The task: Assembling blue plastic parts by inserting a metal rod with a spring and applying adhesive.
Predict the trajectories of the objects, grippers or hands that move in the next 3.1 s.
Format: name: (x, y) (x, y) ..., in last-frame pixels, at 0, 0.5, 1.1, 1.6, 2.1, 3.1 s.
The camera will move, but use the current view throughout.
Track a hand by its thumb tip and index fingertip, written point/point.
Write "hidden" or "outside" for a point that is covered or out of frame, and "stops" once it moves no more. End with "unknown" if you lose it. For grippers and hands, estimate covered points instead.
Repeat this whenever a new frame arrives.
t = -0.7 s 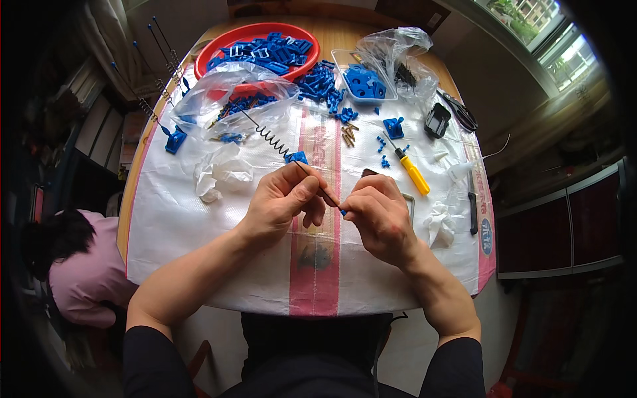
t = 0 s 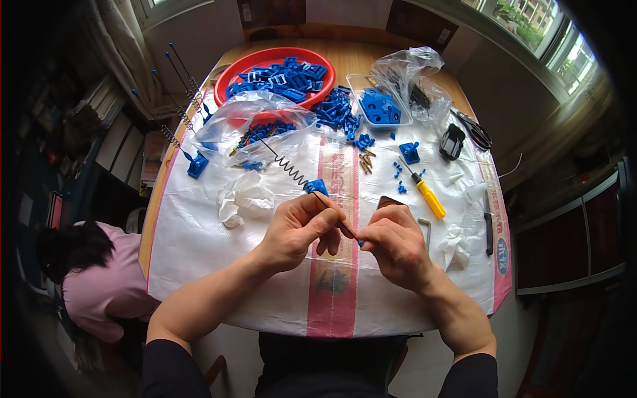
black metal rod with coiled spring: (304, 183) (305, 185) (305, 189) (305, 189) (258, 166) (302, 188)
small blue plastic end cap: (360, 243) (360, 245) (362, 242) (362, 241) (327, 191) (361, 236)
left hand: (331, 209)/(337, 221) (330, 210)/(337, 221) (329, 211)/(337, 218) (330, 212)/(339, 218) (285, 173)/(295, 175) (340, 217)/(345, 218)
right hand: (362, 244)/(363, 236) (362, 245)/(361, 235) (363, 243)/(362, 234) (363, 241)/(362, 233) (368, 237)/(374, 207) (374, 227)/(377, 215)

